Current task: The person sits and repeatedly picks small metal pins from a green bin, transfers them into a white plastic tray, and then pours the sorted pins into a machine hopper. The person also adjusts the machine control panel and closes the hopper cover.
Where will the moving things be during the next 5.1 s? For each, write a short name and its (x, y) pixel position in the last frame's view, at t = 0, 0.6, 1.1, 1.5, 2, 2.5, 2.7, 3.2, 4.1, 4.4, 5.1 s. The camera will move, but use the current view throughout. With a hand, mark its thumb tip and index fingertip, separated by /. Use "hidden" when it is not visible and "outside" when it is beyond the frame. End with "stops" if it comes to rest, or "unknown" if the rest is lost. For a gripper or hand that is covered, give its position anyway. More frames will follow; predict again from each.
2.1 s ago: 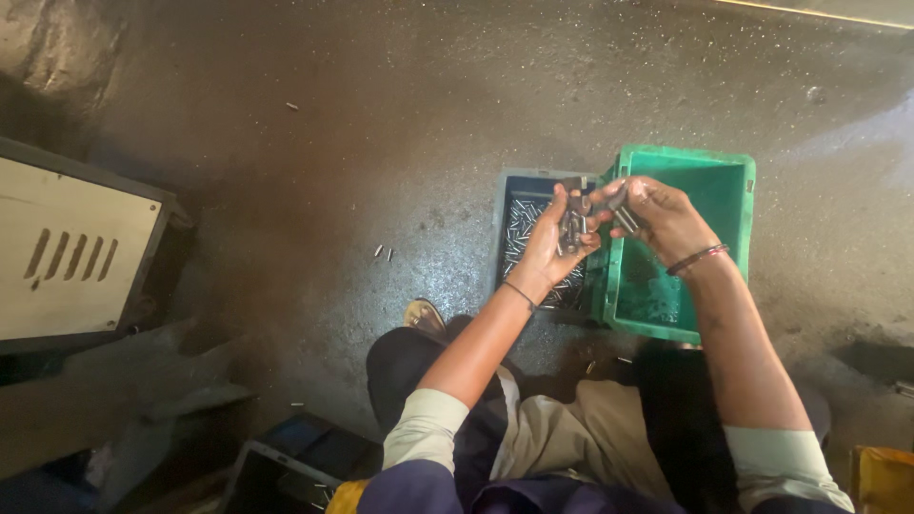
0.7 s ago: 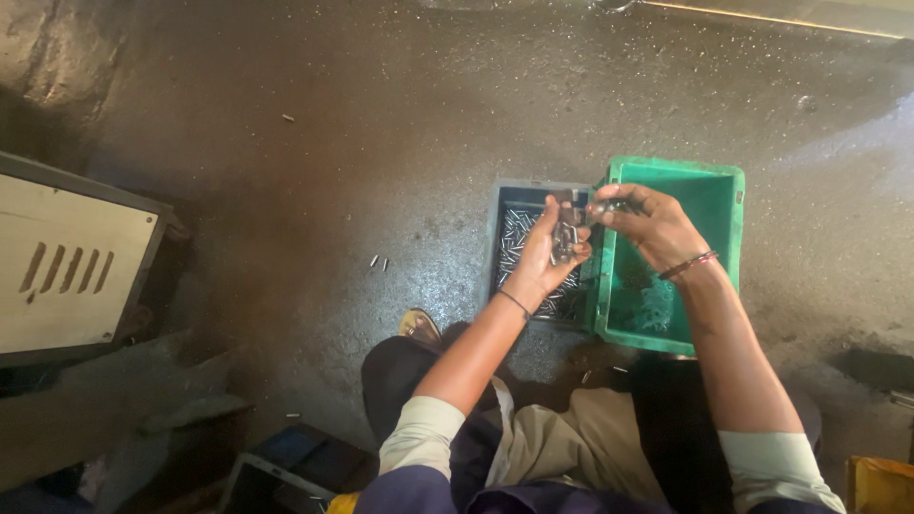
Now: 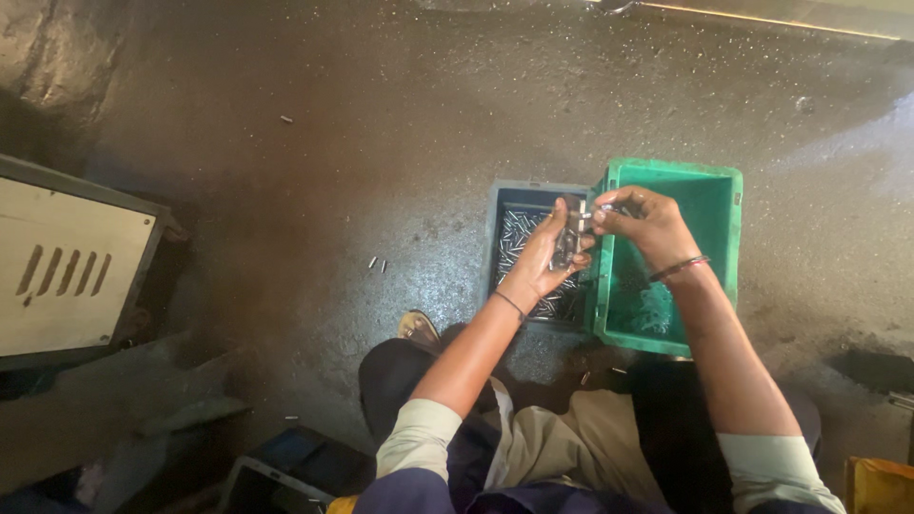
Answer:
slotted metal gauge plate: (574, 207) (577, 207) (576, 206) (575, 203) (574, 203) (568, 201) (543, 193) (574, 205) (552, 196) (561, 202) (559, 199)
handful of small metal pins: (567, 246) (568, 246) (568, 246) (566, 243) (565, 243) (562, 241) (547, 233) (567, 245) (552, 236) (562, 241) (562, 238)
left hand: (557, 201)/(586, 211) (559, 200)/(587, 213) (559, 201)/(583, 215) (555, 196)/(578, 211) (554, 199)/(577, 214) (548, 193)/(570, 214) (529, 190)/(551, 207) (557, 198)/(584, 213) (535, 199)/(556, 206) (545, 202)/(566, 214) (546, 199)/(566, 211)
right hand: (603, 218)/(601, 206) (600, 217)/(602, 210) (600, 221)/(610, 212) (602, 213)/(604, 206) (601, 217)/(594, 205) (603, 215)/(592, 211) (616, 215)/(605, 191) (602, 215)/(595, 207) (566, 250)/(568, 233) (595, 214)/(586, 203) (618, 192)/(594, 207)

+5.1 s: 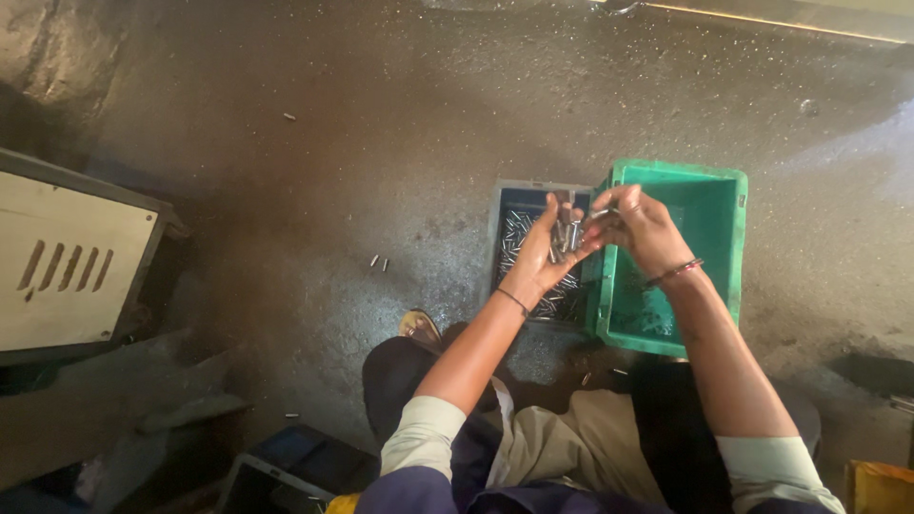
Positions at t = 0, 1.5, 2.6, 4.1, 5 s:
left hand: (550, 199)/(570, 212) (560, 200)/(595, 209) (551, 200)/(585, 207) (555, 199)/(587, 208) (556, 194)/(605, 200)
right hand: (623, 193)/(599, 208) (600, 210)/(587, 212) (600, 214)/(594, 208) (600, 217)/(589, 214) (616, 196)/(599, 213)

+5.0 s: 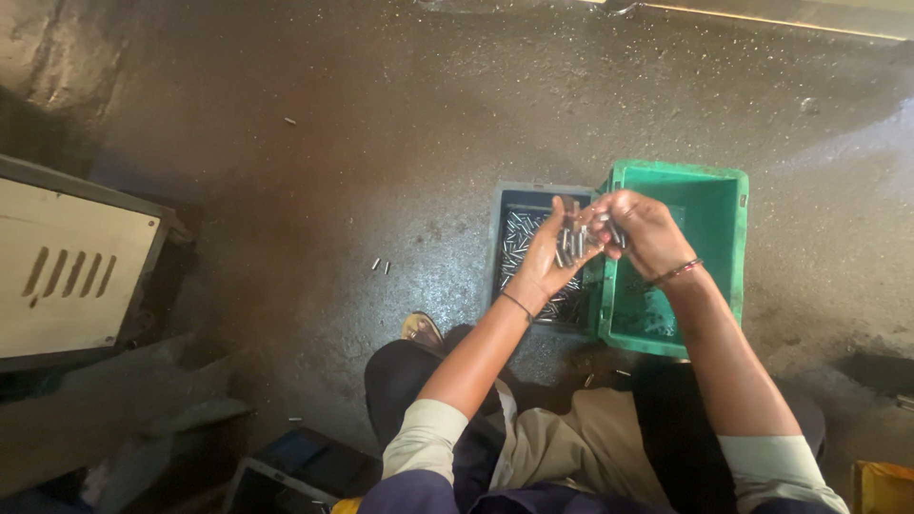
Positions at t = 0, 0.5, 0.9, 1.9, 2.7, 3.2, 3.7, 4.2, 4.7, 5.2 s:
left hand: (556, 195)/(605, 201) (545, 196)/(577, 205) (558, 198)/(598, 206) (538, 198)/(580, 197) (553, 198)/(594, 200) (544, 198)/(572, 205) (549, 197)/(593, 200) (553, 196)/(596, 201) (539, 199)/(580, 203) (543, 196)/(587, 201)
right hand: (616, 197)/(599, 214) (598, 221)/(589, 225) (591, 221)/(584, 220) (576, 245)/(576, 223) (588, 219)/(579, 217) (581, 243)/(576, 216) (583, 231)/(573, 220) (591, 219)/(582, 215) (604, 201)/(588, 222) (574, 233)/(568, 224)

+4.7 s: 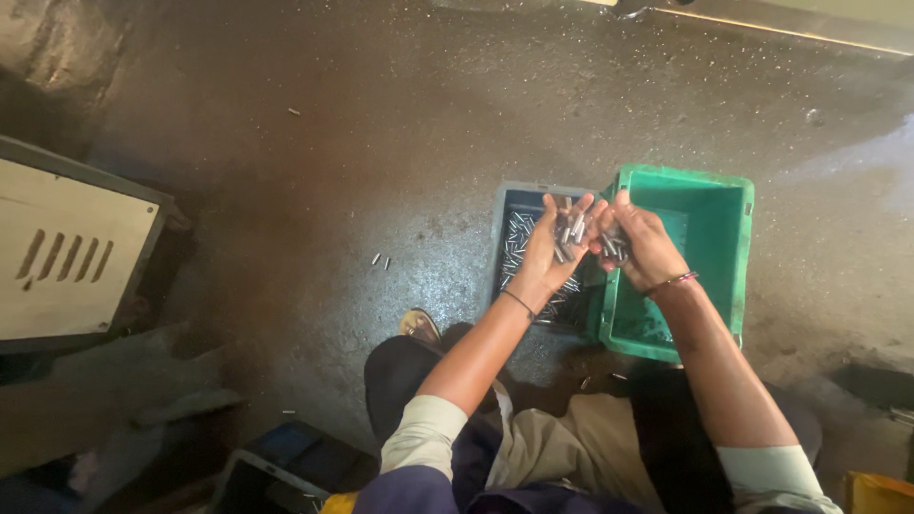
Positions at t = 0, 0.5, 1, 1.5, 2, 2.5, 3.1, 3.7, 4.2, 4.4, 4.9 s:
slotted metal gauge plate: (563, 204) (566, 207) (574, 207) (577, 209) (539, 196) (567, 203) (577, 206) (564, 203) (580, 208) (562, 202) (566, 203)
handful of small metal pins: (570, 236) (568, 247) (576, 249) (574, 249) (552, 226) (570, 238) (575, 245) (571, 238) (577, 248) (567, 234) (568, 238)
left hand: (546, 199)/(587, 204) (550, 196)/(595, 202) (559, 200)/(598, 204) (561, 198)/(601, 203) (523, 186)/(557, 181) (549, 195)/(586, 195) (564, 196)/(604, 205) (550, 191)/(600, 188) (565, 195)/(614, 201) (546, 191)/(587, 194) (553, 194)/(597, 199)
right hand: (613, 203)/(596, 224) (581, 234)/(575, 226) (593, 222)/(586, 219) (594, 221)/(588, 211) (591, 226)/(587, 218) (597, 220)/(600, 210) (599, 216)/(591, 215) (594, 223)/(594, 213) (597, 215)/(592, 215) (601, 210)/(590, 218) (608, 215)/(590, 219)

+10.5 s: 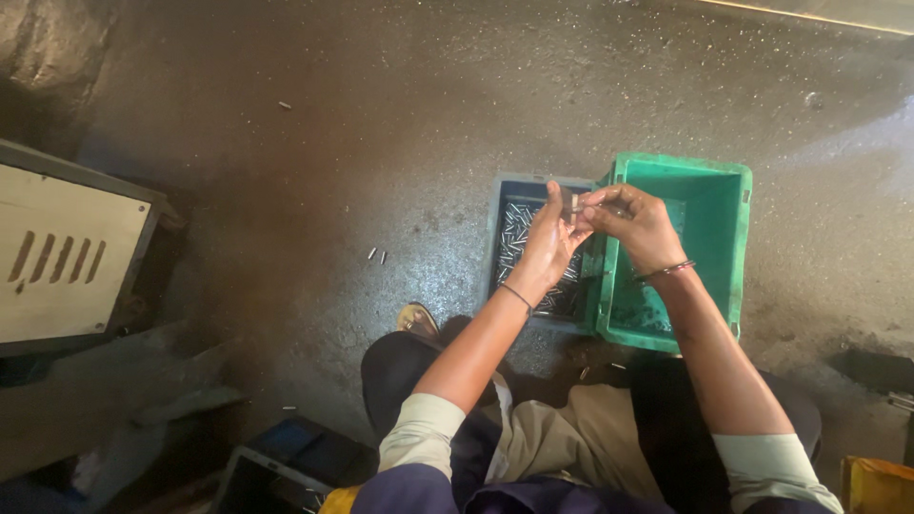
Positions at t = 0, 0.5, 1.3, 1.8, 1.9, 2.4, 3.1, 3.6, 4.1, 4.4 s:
slotted metal gauge plate: (568, 201) (542, 195) (573, 207) (576, 208) (574, 209) (605, 210) (710, 191) (778, 197) (793, 174) (772, 192)
left hand: (549, 187)/(591, 197) (525, 191)/(543, 195) (570, 208)/(573, 207) (571, 209)/(575, 207) (570, 208)/(574, 209) (602, 215)/(604, 211) (664, 234)/(670, 224) (741, 226)/(750, 217) (689, 249)/(714, 232) (689, 270)/(697, 250)
right hand: (591, 210)/(588, 202) (621, 205)/(617, 195) (618, 279)/(628, 268) (603, 317)/(606, 309) (603, 317)/(604, 311) (666, 216)/(663, 197) (696, 204)/(702, 182) (775, 203)/(786, 179) (778, 182)/(814, 174) (770, 195)/(798, 189)

